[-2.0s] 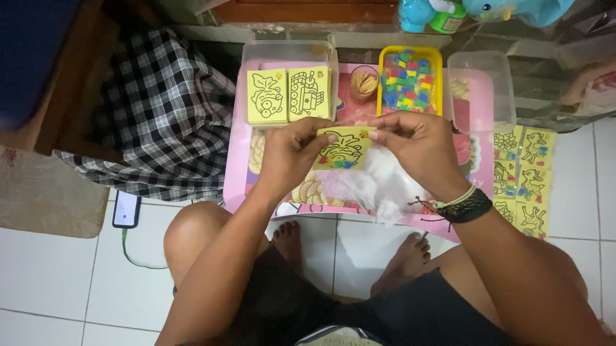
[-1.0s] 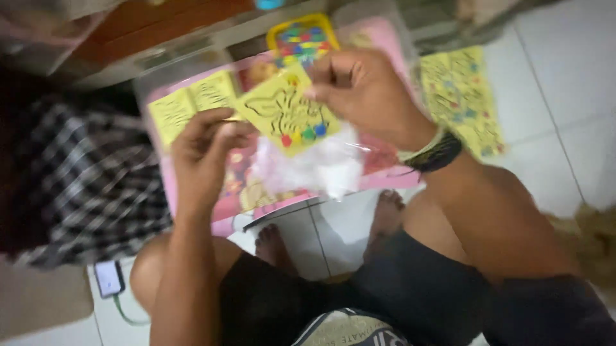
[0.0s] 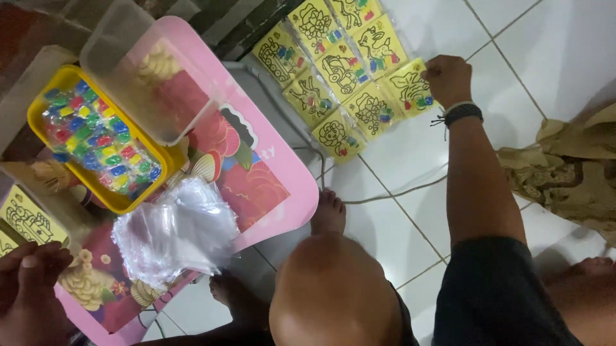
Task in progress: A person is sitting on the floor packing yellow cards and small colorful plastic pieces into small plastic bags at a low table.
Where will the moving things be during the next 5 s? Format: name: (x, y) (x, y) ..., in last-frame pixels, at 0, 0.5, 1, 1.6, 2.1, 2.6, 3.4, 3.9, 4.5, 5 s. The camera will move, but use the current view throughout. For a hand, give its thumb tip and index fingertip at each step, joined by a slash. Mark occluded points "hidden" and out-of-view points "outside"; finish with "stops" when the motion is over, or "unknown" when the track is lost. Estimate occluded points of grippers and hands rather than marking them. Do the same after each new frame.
small clear plastic bag: hidden hidden hidden (212, 206) (244, 198) (118, 239) (93, 279) (136, 300) (137, 298) (87, 302)
left hand: (31, 263)/(30, 252) (51, 253)/(50, 246) (61, 239)/(61, 226) outside outside (72, 274)/(93, 256) (97, 293)/(97, 272) (150, 300)/(152, 286) (143, 303)/(134, 291) (98, 298)/(91, 284)
right hand: (427, 75)/(428, 67) (423, 87)/(427, 85) (396, 82)/(391, 81) (197, 192)/(204, 179) (233, 179)/(233, 165) (119, 190)/(122, 191) (81, 247)/(77, 238) (102, 279)/(110, 276) (115, 262)/(112, 264) (93, 309)/(45, 299)

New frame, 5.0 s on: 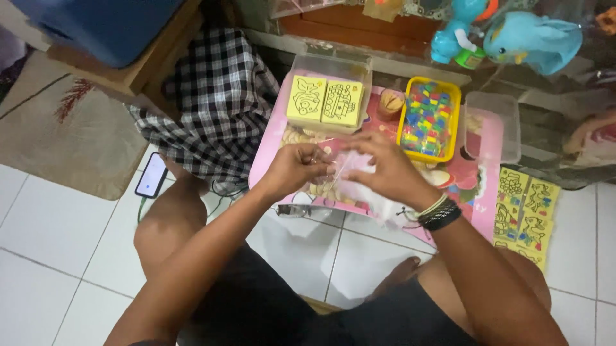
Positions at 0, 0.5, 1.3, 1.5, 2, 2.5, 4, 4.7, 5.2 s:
small clear plastic bag: (332, 168) (290, 135) (286, 127) (290, 138) (300, 139) (316, 151) (314, 146) (321, 146) (315, 146)
yellow card with fish drawing: (307, 97) (307, 97) (318, 93) (338, 80) (379, 61) (338, 96) (314, 150) (321, 149) (315, 150)
left hand: (330, 172)/(329, 161) (275, 125)/(276, 115) (282, 132)/(282, 122) (277, 141)/(278, 131) (303, 135)/(301, 132) (327, 149)/(324, 140) (321, 146)/(320, 143) (324, 157)/(322, 152) (316, 153)/(315, 148)
right hand: (347, 177)/(341, 146) (336, 102)/(336, 89) (334, 84)/(340, 77) (358, 70)/(364, 65) (414, 69)/(417, 63) (364, 95)/(365, 92) (332, 137)/(332, 130) (344, 135)/(345, 132) (424, 136)/(427, 116)

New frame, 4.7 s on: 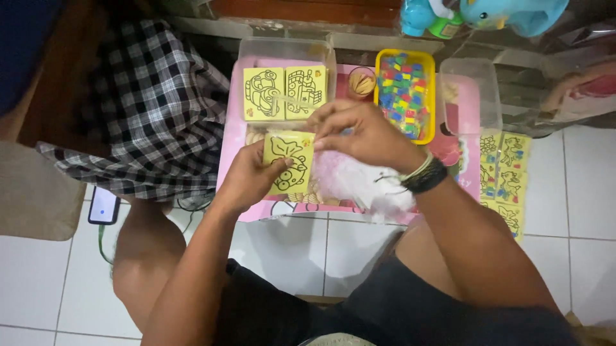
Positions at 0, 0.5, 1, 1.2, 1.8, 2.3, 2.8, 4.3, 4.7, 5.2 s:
small clear plastic bag: (289, 159) (281, 155) (281, 153) (280, 153) (282, 150) (286, 157) (289, 160) (283, 150) (279, 148) (266, 144)
yellow card with fish drawing: (289, 162) (281, 159) (281, 157) (281, 157) (283, 155) (286, 158) (288, 161) (283, 154) (280, 152) (267, 149)
small strip of colorful plastic pieces: hidden hidden hidden (401, 101) (369, 110) (336, 134) (305, 158) (287, 148) (285, 146) (272, 141)
left hand: (293, 168)/(290, 161) (283, 164)/(281, 156) (283, 162)/(279, 154) (285, 162)/(279, 154) (281, 161)/(279, 152) (287, 170)/(287, 155) (290, 175)/(291, 162) (284, 163)/(281, 149) (275, 159)/(274, 146) (275, 153)/(270, 144)
right hand: (314, 146)/(315, 142) (396, 115)/(397, 91) (408, 106)/(403, 85) (412, 94)/(408, 77) (381, 104)/(382, 92) (308, 168)/(308, 166) (313, 162)/(313, 157) (357, 85)/(347, 76) (364, 84)/(364, 81) (363, 78)/(372, 72)

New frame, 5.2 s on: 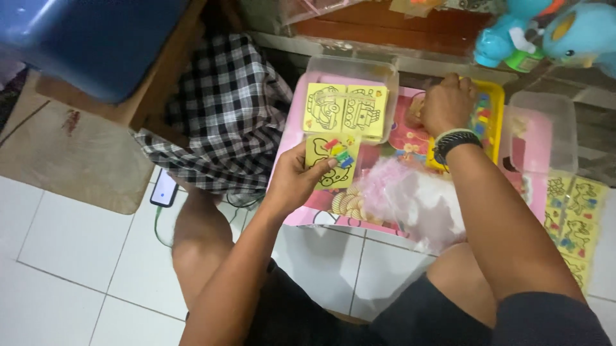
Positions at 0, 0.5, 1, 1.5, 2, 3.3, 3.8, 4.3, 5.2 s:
small clear plastic bag: (332, 157) (330, 155) (329, 156) (335, 154) (348, 158) (347, 169) (345, 170) (340, 165) (336, 163)
yellow card with fish drawing: (332, 161) (330, 159) (329, 159) (334, 157) (347, 160) (347, 174) (345, 175) (340, 170) (336, 166)
small strip of colorful plastic pieces: (338, 154) (338, 151) (337, 151) (340, 151) (349, 160) (353, 183) (352, 187) (349, 181) (348, 177)
small wooden stick: hidden hidden hidden (421, 106) (371, 152) hidden hidden hidden hidden
left hand: (339, 166)/(336, 157) (333, 164)/(329, 156) (335, 163)/(331, 155) (330, 162)/(332, 152) (339, 169)/(340, 160) (347, 166)/(349, 158) (337, 160)/(346, 153) (313, 142)/(327, 155) (328, 151)/(334, 129)
right hand: (425, 104)/(435, 99) (432, 105)/(436, 98) (430, 106)/(430, 103) (434, 103)/(440, 101) (380, 141)/(381, 134) (366, 161)/(369, 162) (359, 156)/(360, 137) (362, 137)/(357, 140) (354, 152)/(353, 130)

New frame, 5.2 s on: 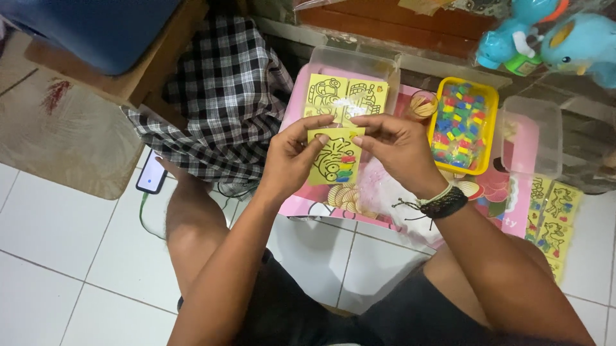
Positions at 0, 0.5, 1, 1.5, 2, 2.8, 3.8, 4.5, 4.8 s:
small clear plastic bag: (334, 154) (333, 158) (361, 160) outside (554, 256) (535, 271) stops
yellow card with fish drawing: (334, 157) (333, 158) (361, 160) outside (554, 256) (535, 271) stops
small strip of colorful plastic pieces: (346, 168) (343, 166) (373, 174) (610, 227) (548, 267) hidden (552, 282) stops
small clear plastic bag: hidden hidden hidden hidden hidden hidden (409, 221) (405, 186) (389, 160)
left hand: (328, 140)/(336, 118) (322, 150)/(326, 140) (347, 147)/(350, 139) (346, 158)/(348, 150) (274, 145)/(275, 142) (331, 157)/(333, 150) (346, 153)/(350, 145) (358, 189)/(357, 189) (389, 165)/(391, 152)
right hand: (353, 142)/(354, 120) (358, 147)/(356, 138) (392, 149)/(393, 144) outside (590, 262)/(592, 258) (564, 274)/(572, 269) (403, 210)/(431, 189) (449, 182)/(440, 182) (420, 180)/(410, 175)

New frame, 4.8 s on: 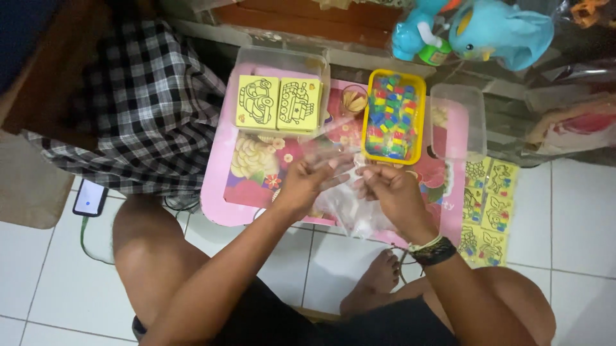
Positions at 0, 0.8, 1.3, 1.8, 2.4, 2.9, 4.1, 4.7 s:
small clear plastic bag: (337, 159) (315, 169) (265, 165) (249, 161) (277, 161) (306, 187) (305, 181) (314, 192)
yellow card with car drawing: (257, 102) (257, 102) (255, 106) (264, 92) (347, 112) (337, 132) (305, 182) (314, 196)
left hand: (336, 163)/(338, 150) (310, 179)/(316, 169) (265, 174)/(261, 173) (256, 163)/(248, 166) (274, 162)/(277, 150) (306, 190)/(312, 177) (304, 185)/(305, 175) (309, 194)/(309, 183)
right hand: (367, 175)/(359, 171) (324, 161)/(321, 155) (267, 119)/(273, 83) (279, 89)/(284, 82) (384, 107)/(389, 118) (363, 130)/(367, 139) (327, 166)/(323, 161) (329, 169)/(328, 165)

